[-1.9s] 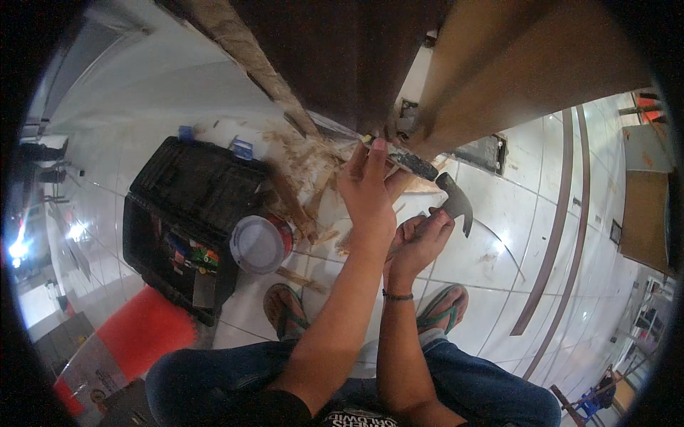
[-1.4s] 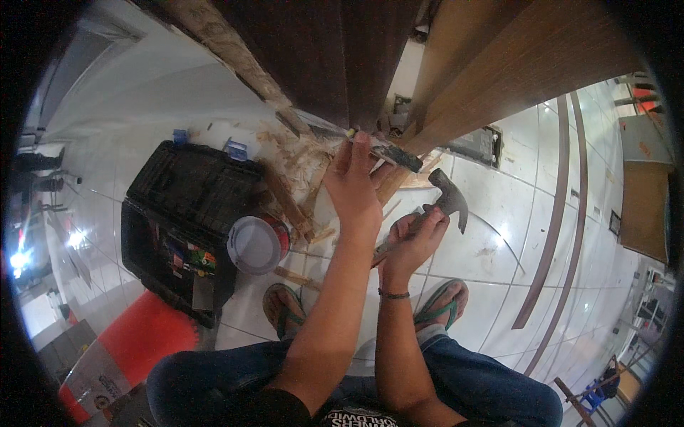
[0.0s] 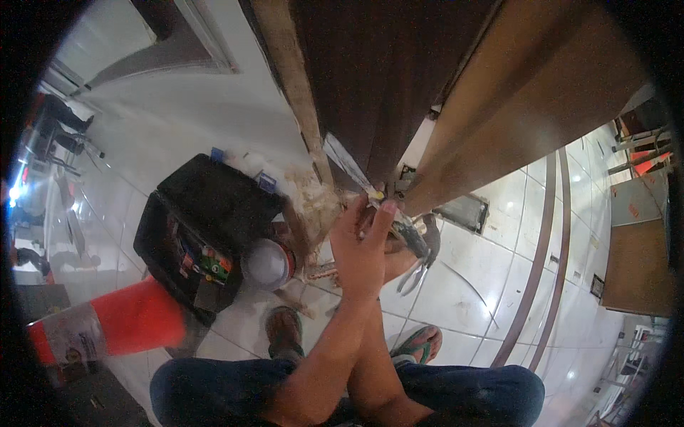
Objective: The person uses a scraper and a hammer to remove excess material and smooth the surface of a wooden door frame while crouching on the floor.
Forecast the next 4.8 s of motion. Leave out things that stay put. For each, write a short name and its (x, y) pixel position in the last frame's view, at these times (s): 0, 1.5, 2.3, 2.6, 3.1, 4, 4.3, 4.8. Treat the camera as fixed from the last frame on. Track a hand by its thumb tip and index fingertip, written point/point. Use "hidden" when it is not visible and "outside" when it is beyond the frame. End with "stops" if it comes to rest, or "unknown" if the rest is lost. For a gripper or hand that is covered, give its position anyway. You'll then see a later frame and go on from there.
metal scraper with black and yellow handle: (378, 196) (378, 186) (376, 182) (377, 184) (405, 209) (453, 204) (432, 213) (439, 227)
claw hammer: (424, 243) (436, 271) (431, 267) (432, 267) (437, 267) (446, 266) (432, 278) (443, 277)
left hand: (391, 204)/(387, 198) (389, 194)/(388, 187) (388, 186)/(386, 177) (389, 189)/(386, 180) (412, 225)/(407, 197) (340, 143)/(328, 142) (336, 148)/(326, 145) (331, 139)/(324, 135)
right hand: (413, 240)/(405, 238) (447, 271)/(436, 265) (441, 267)/(430, 261) (442, 263)/(430, 260) (414, 254)/(428, 241) (432, 248)/(457, 223) (428, 254)/(445, 234) (426, 267)/(436, 229)

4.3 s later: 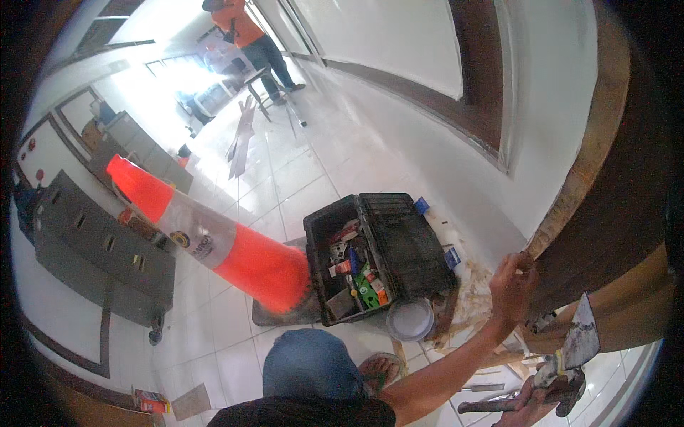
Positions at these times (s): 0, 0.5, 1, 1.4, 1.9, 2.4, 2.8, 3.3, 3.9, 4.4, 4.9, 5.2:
metal scraper with black and yellow handle: (566, 353) (562, 366) (568, 363) (566, 365) (547, 364) (531, 328) (536, 315) stops
claw hammer: (534, 400) (540, 403) (545, 406) (543, 410) (536, 411) (544, 388) (537, 381) (533, 387) (521, 397) stops
left hand: (533, 265)/(529, 260) (537, 259)/(535, 253) (537, 257)/(533, 254) (538, 258)/(533, 256) (518, 285)/(517, 285) (542, 345)/(542, 339) (542, 327)/(543, 330) stops
right hand: (546, 381)/(562, 373) (540, 389)/(557, 367) (539, 396)/(558, 373) (543, 391)/(556, 378) (533, 390)/(550, 388) (542, 375)/(545, 380) (552, 378)/(547, 371) (545, 390)/(543, 377) (533, 403)/(526, 390) stops

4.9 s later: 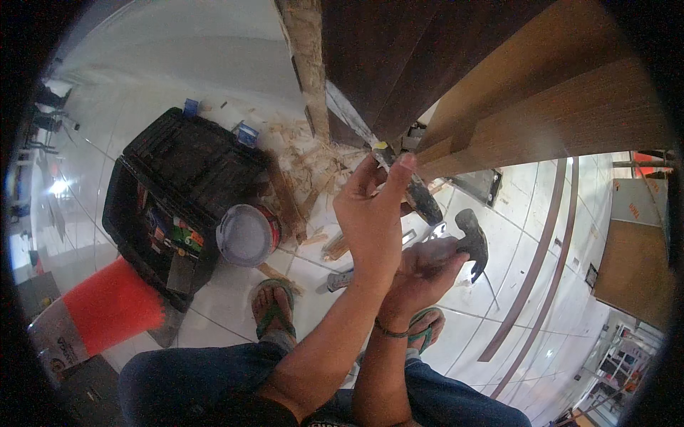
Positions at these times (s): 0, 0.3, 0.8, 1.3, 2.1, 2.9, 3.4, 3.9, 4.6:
metal scraper with black and yellow handle: (382, 147) (379, 145) (384, 146) (385, 146) (378, 142) (403, 134) (398, 129) (393, 125) (387, 119)
claw hammer: (444, 253) (443, 252) (443, 253) (445, 254) (436, 248) (454, 254) (452, 251) (459, 253) (460, 253)
left hand: (403, 158)/(405, 167) (401, 154)/(402, 161) (406, 158)/(407, 164) (408, 158)/(407, 160) (402, 152)/(403, 152) (442, 151)/(424, 150) (437, 141)/(417, 141) unknown
right hand: (468, 256)/(446, 240) (465, 256)/(444, 243) (466, 256)/(445, 239) (467, 257)/(445, 240) (457, 260)/(438, 244) (476, 261)/(457, 239) (470, 260)/(459, 236) stops

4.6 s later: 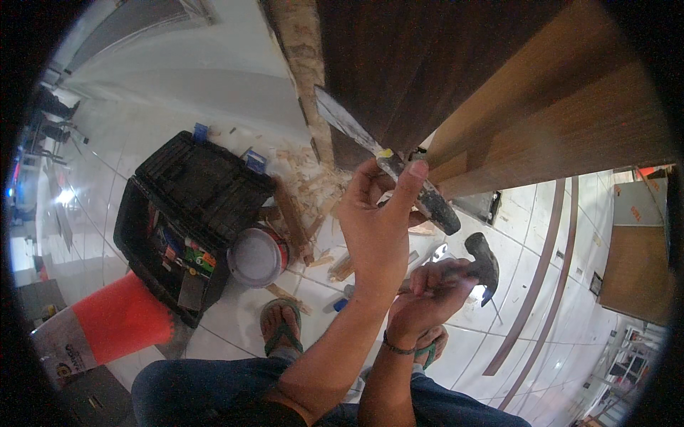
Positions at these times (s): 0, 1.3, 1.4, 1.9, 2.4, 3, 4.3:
metal scraper with black and yellow handle: (386, 156) (403, 134) (392, 131) (422, 122) (430, 92) (442, 76) (437, 80)
claw hammer: (457, 273) (479, 274) (474, 271) (490, 274) (499, 278) (525, 267) (524, 263)
left hand: (416, 167)/(408, 165) (441, 149)/(426, 144) (426, 143)/(413, 144) (478, 154)/(441, 138) (499, 114)/(460, 117) (512, 93)/(476, 104) (487, 93)/(473, 92)
right hand: (476, 281)/(460, 258) (501, 273)/(478, 248) (501, 270)/(476, 247) (517, 277)/(490, 250) (522, 287)/(504, 251) (552, 275)/(531, 243) (550, 267)/(523, 236)

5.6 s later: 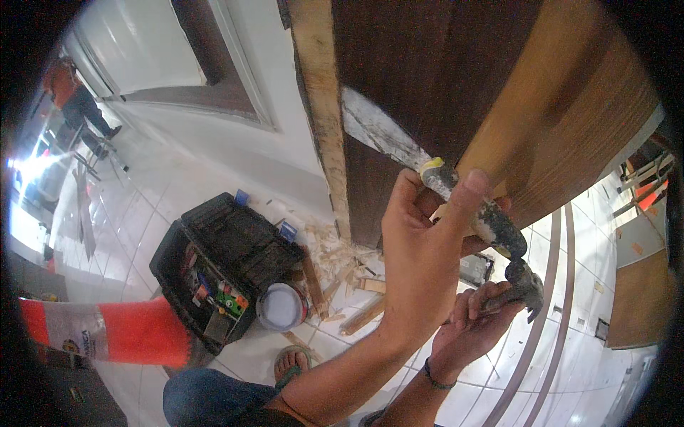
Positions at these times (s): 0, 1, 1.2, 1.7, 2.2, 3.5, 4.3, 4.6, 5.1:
metal scraper with black and yellow handle: (431, 168) (419, 177) (397, 168) (434, 181) (483, 208) (383, 152) (423, 201) (423, 198) (414, 193)
claw hammer: (500, 299) (494, 301) (498, 296) (508, 302) (521, 323) (503, 293) stops
left hand: (472, 171)/(463, 175) (461, 177)/(450, 185) (430, 164)/(437, 168) (487, 198)/(466, 184) (498, 214)/(482, 208) (394, 179)/(397, 158) (450, 207)/(453, 200) (448, 206)/(451, 199) (440, 196)/(444, 190)
right hand: (524, 300)/(501, 277) (514, 302)/(494, 277) (518, 299)/(498, 276) (520, 297)/(504, 278) (531, 318)/(519, 300) (507, 302)/(507, 275) (519, 292)/(502, 271) stops

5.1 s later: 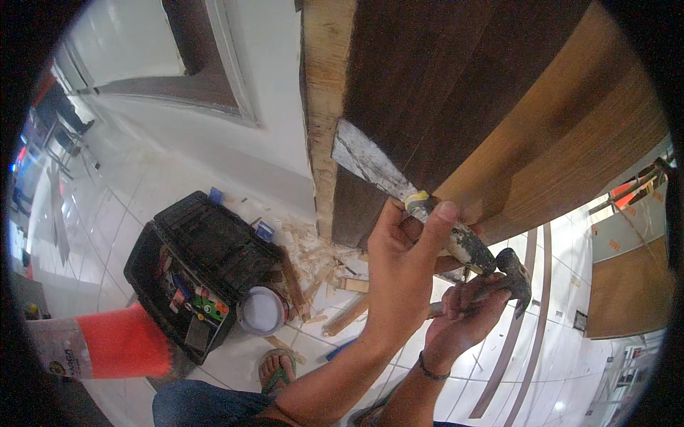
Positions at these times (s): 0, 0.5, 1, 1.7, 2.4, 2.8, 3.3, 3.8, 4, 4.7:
metal scraper with black and yellow handle: (415, 199) (424, 188) (412, 186) (421, 196) (424, 196) (422, 196) (423, 194) (407, 193) (438, 211) (427, 203)
claw hammer: (489, 292) (492, 286) (480, 303) (484, 308) (487, 308) (472, 314) (486, 325) (478, 313) (497, 315) (489, 312)
left hand: (445, 204)/(444, 195) (453, 192)/(450, 186) (439, 194)/(442, 192) (444, 202)/(448, 196) (451, 201)/(452, 196) (446, 200)/(451, 199) (448, 198)/(454, 195) (437, 200)/(442, 200) (462, 217)/(465, 217) (452, 210)/(453, 207)
right hand: (510, 292)/(490, 273) (512, 285)/(492, 266) (501, 304)/(485, 285) (506, 312)/(489, 288) (506, 314)/(490, 289) (488, 318)/(474, 299) (504, 318)/(485, 304) (501, 315)/(482, 296) (516, 318)/(499, 296) (508, 314)/(494, 293)

